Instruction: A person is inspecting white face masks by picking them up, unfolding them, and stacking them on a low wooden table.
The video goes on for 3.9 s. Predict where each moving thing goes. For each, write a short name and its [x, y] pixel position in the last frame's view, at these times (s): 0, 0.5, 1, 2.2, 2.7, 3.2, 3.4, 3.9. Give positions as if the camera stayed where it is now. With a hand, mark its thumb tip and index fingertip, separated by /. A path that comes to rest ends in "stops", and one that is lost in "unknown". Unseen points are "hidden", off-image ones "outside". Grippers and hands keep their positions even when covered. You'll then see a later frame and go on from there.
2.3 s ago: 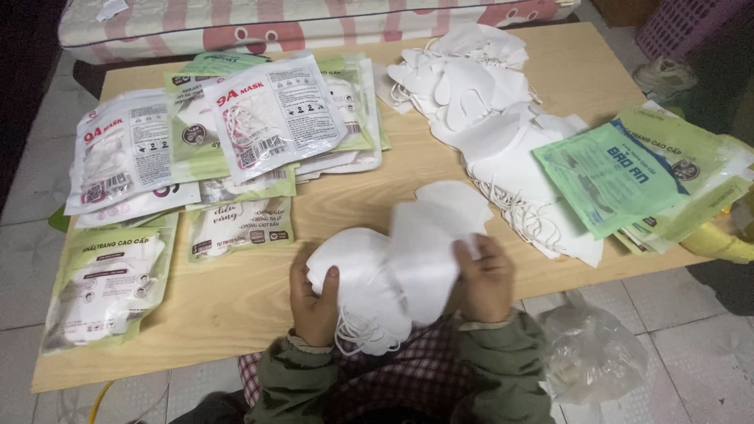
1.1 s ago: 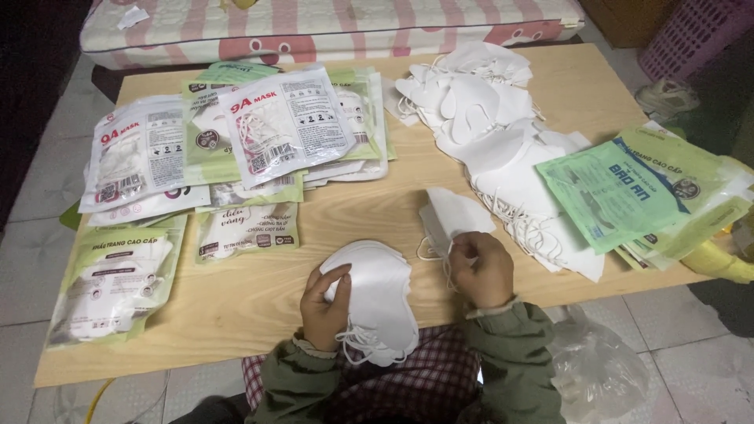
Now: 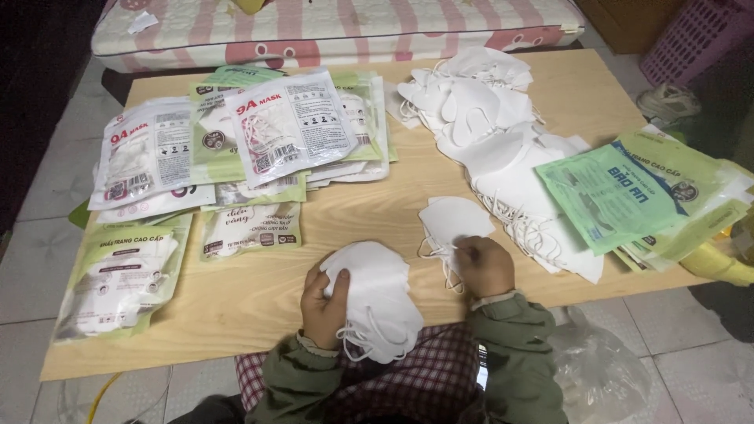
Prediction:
stack of white face masks: [373, 297] [375, 300] [376, 297] [372, 303] [358, 302] [366, 305] stops
white face mask: [457, 226] [404, 280] [382, 282] [384, 306] hidden hidden hidden hidden
white face mask: hidden [457, 236] [457, 236] [457, 236] [457, 227] [458, 226] [406, 250] hidden
left hand: [346, 276]/[349, 269] [346, 274]/[353, 262] [345, 279]/[360, 271] [369, 304]/[379, 297] [331, 290]/[280, 259] [336, 291]/[310, 257] [343, 288]/[345, 268] [339, 292]/[303, 254]
right hand: [460, 255]/[458, 245] [443, 278]/[444, 273] [401, 295]/[400, 270] [401, 287]/[407, 270] [446, 266]/[453, 246] [466, 257]/[468, 247] [434, 293]/[435, 287] [437, 263]/[448, 243]

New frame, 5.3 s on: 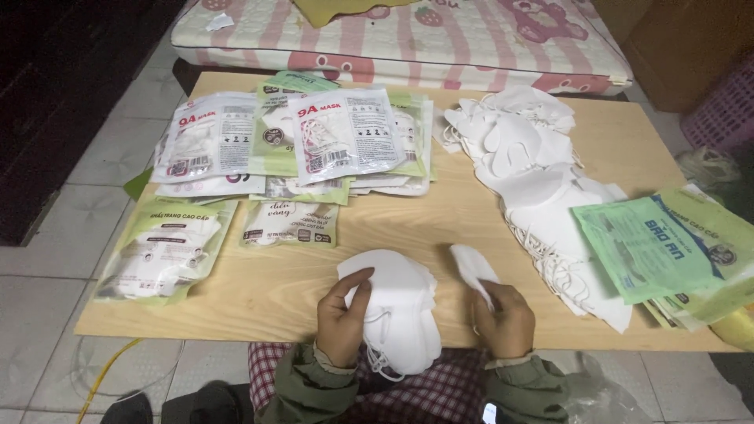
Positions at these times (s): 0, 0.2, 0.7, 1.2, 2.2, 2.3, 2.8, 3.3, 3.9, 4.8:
stack of white face masks: [394, 309] [394, 309] [324, 286] [369, 304] [402, 301] [401, 302] [401, 305] [400, 308] [398, 303] [395, 310]
small pile of white face masks: hidden hidden [398, 295] [466, 261] [495, 250] [494, 248] [490, 246] [487, 249] [502, 250] [502, 250]
white face mask: [475, 273] [446, 288] hidden hidden hidden hidden hidden hidden hidden hidden
left hand: [367, 287]/[372, 272] [372, 287]/[377, 276] [287, 276]/[290, 259] [342, 279]/[331, 268] [381, 283]/[384, 269] [380, 282]/[384, 267] [380, 282]/[386, 269] [381, 287]/[387, 275] [378, 280]/[380, 273] [371, 278]/[377, 279]
right hand: [478, 298]/[483, 282] [447, 300]/[454, 282] [380, 325]/[385, 292] [458, 298]/[450, 266] [482, 281]/[478, 262] [482, 282]/[478, 260] [481, 272]/[479, 255] [473, 274]/[477, 256] [392, 338]/[390, 307] [444, 288]/[430, 279]

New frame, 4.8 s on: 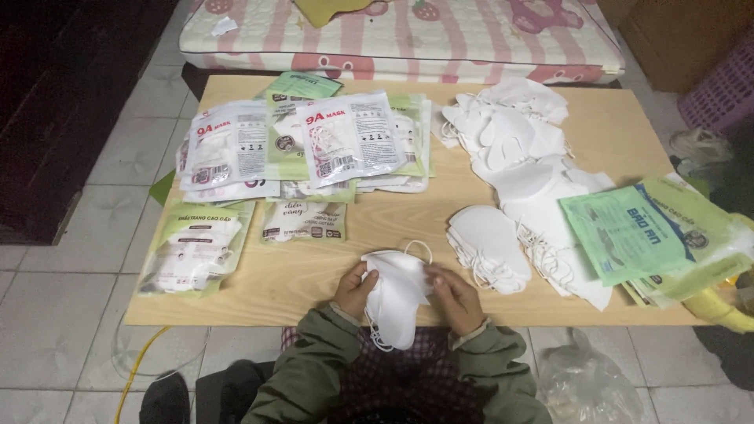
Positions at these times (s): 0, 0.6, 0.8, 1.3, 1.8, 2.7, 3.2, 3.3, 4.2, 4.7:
white face mask: [401, 283] [419, 273] [407, 270] [407, 316] hidden hidden hidden hidden hidden hidden
left hand: [372, 268]/[378, 269] [372, 267]/[378, 268] [372, 267]/[378, 267] [349, 258]/[384, 267] [382, 273]/[371, 250] [374, 264]/[384, 261] [380, 273]/[369, 248] [381, 275]/[386, 263] [381, 275]/[384, 260] [383, 275]/[389, 267]
right hand: [436, 278]/[424, 269] [462, 261]/[461, 258] [425, 275]/[443, 254] [428, 290]/[416, 283] [483, 250]/[490, 236] [434, 278]/[444, 265] [468, 265]/[477, 249] [479, 263]/[481, 256] [480, 259]/[485, 246] [495, 260]/[494, 251]

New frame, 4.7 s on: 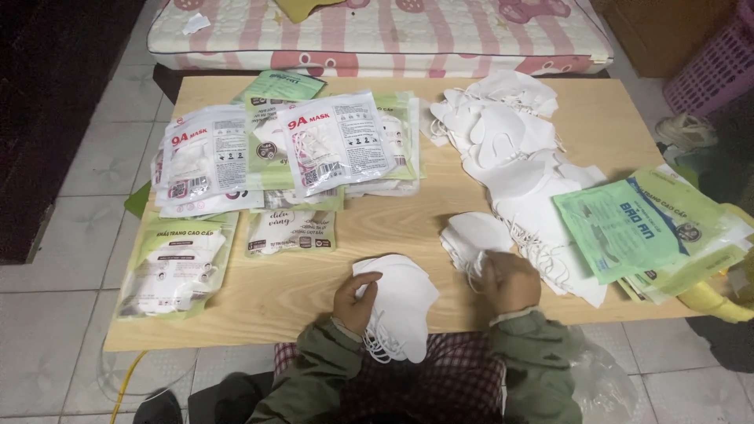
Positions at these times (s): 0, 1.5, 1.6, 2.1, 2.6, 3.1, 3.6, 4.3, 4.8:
left hand: [374, 282]/[380, 274] [374, 276]/[380, 273] [375, 282]/[375, 274] [377, 283]/[363, 256] [376, 282]/[381, 271] stops
right hand: [488, 263]/[486, 253] [442, 288]/[441, 277] [424, 311]/[418, 304] [483, 268]/[484, 249] [479, 270]/[486, 257] [480, 272]/[479, 264] [411, 299]/[412, 293] [493, 259]/[493, 253] [407, 327]/[405, 322]

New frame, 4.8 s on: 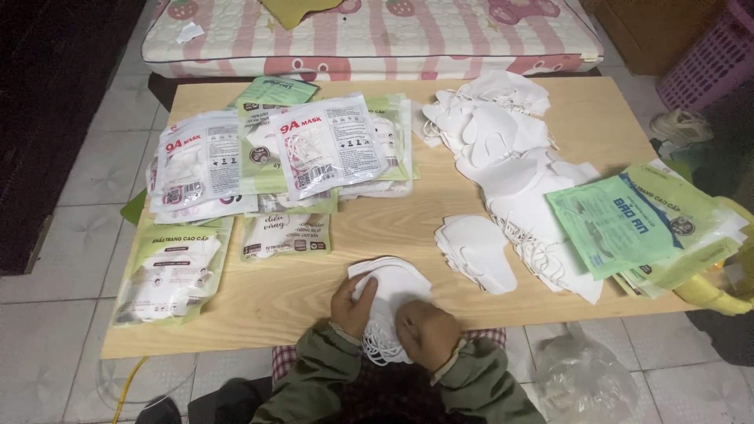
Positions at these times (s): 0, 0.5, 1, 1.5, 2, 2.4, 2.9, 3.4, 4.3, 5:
left hand: [374, 284]/[372, 272] [369, 281]/[368, 265] [368, 280]/[373, 272] [371, 284]/[363, 265] [371, 285]/[374, 276] [369, 282]/[374, 276] [370, 283]/[365, 271] [372, 286]/[375, 275] [374, 290]/[375, 278] [356, 278]/[370, 277]
right hand: [403, 327]/[401, 323] [475, 268]/[480, 257] [445, 290]/[449, 279] [425, 281]/[436, 262] [485, 272]/[483, 264] [445, 306]/[443, 291] [459, 271]/[466, 258] [477, 273]/[479, 264] [467, 295]/[468, 286] [398, 319]/[394, 314]

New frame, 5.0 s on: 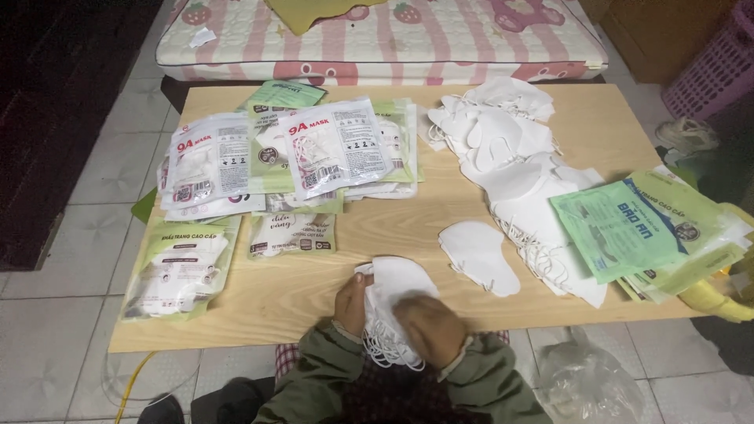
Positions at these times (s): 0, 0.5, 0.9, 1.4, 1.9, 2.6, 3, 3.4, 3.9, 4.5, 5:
stack of white face masks: [396, 309] [395, 313] [395, 315] [397, 308] [395, 306] [399, 309] [400, 309] [401, 310] [400, 302] [392, 293] [411, 299]
small pile of white face masks: [478, 256] [478, 256] [478, 256] [478, 256] [478, 256] [478, 256] [478, 256] [478, 256] [478, 256] [513, 258] hidden
left hand: [358, 279]/[373, 278] [380, 288]/[377, 280] [376, 283]/[360, 256] [377, 286]/[379, 277] [375, 282]/[375, 292] [377, 278]/[380, 279] [377, 279]/[382, 278] [375, 273]/[382, 276] [376, 271]/[375, 271] [364, 263]/[360, 259] [376, 273]/[376, 264]
right hand: [400, 319]/[396, 314] [402, 285]/[404, 264] [451, 270]/[456, 250] [484, 263]/[486, 256] [403, 321]/[400, 314] [482, 275]/[482, 264] [485, 277]/[485, 263] [436, 294]/[432, 279] [446, 272]/[449, 257] [467, 265]/[476, 255] [437, 297]/[454, 259]

